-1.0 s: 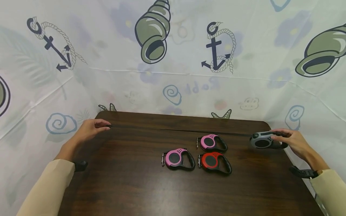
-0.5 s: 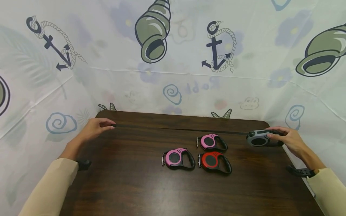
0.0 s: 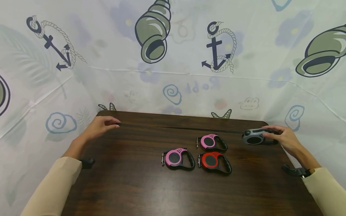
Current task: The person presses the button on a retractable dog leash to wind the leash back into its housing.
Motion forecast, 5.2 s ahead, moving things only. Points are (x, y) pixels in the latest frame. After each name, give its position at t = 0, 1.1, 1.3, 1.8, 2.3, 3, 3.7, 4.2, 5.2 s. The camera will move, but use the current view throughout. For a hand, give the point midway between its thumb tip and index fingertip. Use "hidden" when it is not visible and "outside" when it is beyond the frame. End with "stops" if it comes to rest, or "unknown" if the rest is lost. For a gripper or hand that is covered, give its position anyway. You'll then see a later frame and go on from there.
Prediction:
gray retractable dog leash: (259, 137) (243, 136) (241, 136) (237, 136) (233, 135) (225, 134) (214, 132) (205, 131) (192, 132)
left hand: (115, 125) (127, 126) (129, 125) (132, 125) (137, 125) (146, 126) (152, 128) (157, 129) (171, 132)
right hand: (257, 131) (242, 130) (240, 130) (236, 130) (232, 129) (223, 129) (211, 128) (203, 126) (191, 127)

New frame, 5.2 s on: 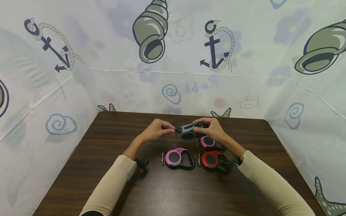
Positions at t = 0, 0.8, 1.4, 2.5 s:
gray retractable dog leash: (191, 131) (187, 132) (179, 134) (177, 135)
left hand: (170, 132) (166, 132) (161, 131) (160, 134)
right hand: (189, 126) (183, 126) (177, 126) (177, 128)

